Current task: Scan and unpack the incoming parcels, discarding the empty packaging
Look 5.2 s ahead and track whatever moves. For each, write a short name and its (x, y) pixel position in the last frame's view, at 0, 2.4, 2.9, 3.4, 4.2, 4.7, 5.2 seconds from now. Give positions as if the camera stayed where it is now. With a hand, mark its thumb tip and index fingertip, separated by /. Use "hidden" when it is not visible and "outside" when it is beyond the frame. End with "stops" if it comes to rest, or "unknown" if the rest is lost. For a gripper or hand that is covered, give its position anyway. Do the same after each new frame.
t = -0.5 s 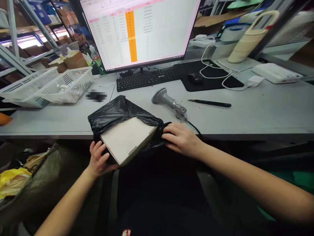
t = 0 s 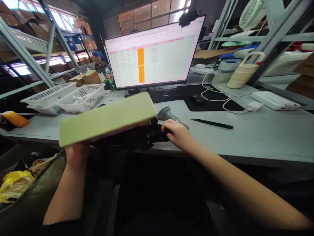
black plastic mailer bag: (135, 138) (30, 160) hidden hidden hidden hidden hidden
flat cream and green cardboard box: (108, 121) hidden (129, 104) (129, 106) (125, 121) (130, 128) (122, 129)
left hand: (84, 140)/(83, 120) (46, 159)/(39, 162) unknown

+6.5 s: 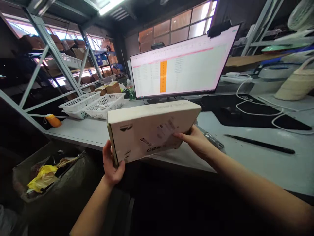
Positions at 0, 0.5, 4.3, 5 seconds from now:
flat cream and green cardboard box: (153, 132) (154, 139) hidden (116, 138)
left hand: (123, 157)/(106, 139) (124, 164)/(112, 143) unknown

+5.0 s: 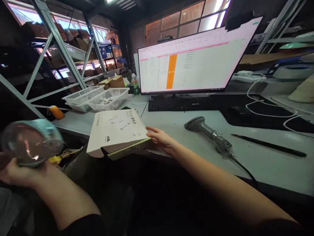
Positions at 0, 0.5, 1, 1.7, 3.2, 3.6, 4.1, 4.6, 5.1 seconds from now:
flat cream and green cardboard box: (119, 132) (104, 134) stops
round clear pouch with blue trim: hidden (138, 141) (162, 139) (161, 142) (171, 185) (165, 153) (171, 150) (155, 136) (151, 132)
beige adhesive bra cups: hidden (139, 141) (164, 138) (163, 141) (175, 186) (168, 153) (173, 151) (202, 139) (177, 153)
right hand: (144, 134)/(144, 127) (153, 117)/(144, 119) (192, 132)/(176, 131) (183, 150)/(182, 146) (184, 153)/(183, 155) (190, 155)/(184, 141) (190, 150)/(177, 148) (209, 142)/(208, 135) (198, 163)/(187, 160)

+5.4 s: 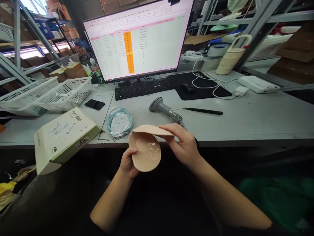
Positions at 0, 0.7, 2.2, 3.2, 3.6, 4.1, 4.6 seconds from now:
beige adhesive bra cups: (146, 147) (160, 155) (141, 158) (147, 155) (149, 152) (148, 154) (158, 155)
left hand: (138, 147)/(145, 139) (148, 166)/(157, 169) (125, 144)/(148, 142) (131, 150)/(128, 142) (148, 158)/(138, 142) (136, 148)/(132, 143) (158, 161)/(147, 141)
right hand: (165, 134)/(158, 128) (151, 114)/(148, 111) (146, 162)/(145, 166) (158, 153)/(158, 149) (162, 147)/(160, 149) (158, 155)/(157, 139) (163, 153)/(157, 138)

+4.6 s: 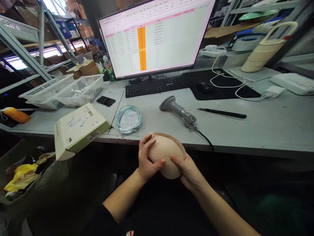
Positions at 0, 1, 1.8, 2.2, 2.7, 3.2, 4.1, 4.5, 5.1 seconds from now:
round clear pouch with blue trim: (129, 120) (128, 117) (137, 127) (135, 127) (145, 133) (145, 126) (147, 130) (151, 125) (148, 111)
beige adhesive bra cups: (166, 155) (186, 136) (170, 130) (161, 136) (150, 137) (148, 127) (149, 122) hidden hidden
left hand: (166, 162)/(155, 140) (137, 124)/(134, 116) (124, 129)/(134, 132) (125, 123)/(129, 123) (138, 130)/(145, 121) (136, 121)/(140, 114) (135, 115)/(139, 108) (149, 134)/(154, 121) (143, 119)/(115, 96)
right hand: (172, 154)/(166, 138) (186, 140)/(190, 131) (176, 139)/(169, 127) (175, 142)/(156, 138) (164, 135)/(144, 128) (159, 128)/(161, 131) (159, 128)/(163, 129) (156, 123)/(155, 124) (157, 117)/(162, 105)

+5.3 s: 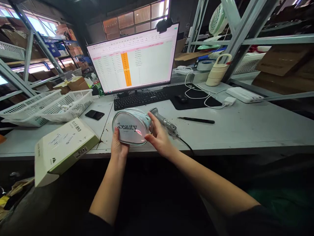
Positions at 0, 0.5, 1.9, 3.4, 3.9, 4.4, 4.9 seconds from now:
round clear pouch with blue trim: (132, 127) (131, 128) (135, 167) hidden hidden hidden hidden
left hand: (118, 125)/(122, 122) (119, 130)/(125, 126) (125, 144)/(123, 122) (128, 149)/(121, 132) unknown
right hand: (144, 134)/(147, 113) (141, 137)/(140, 132) (148, 146)/(147, 150) unknown

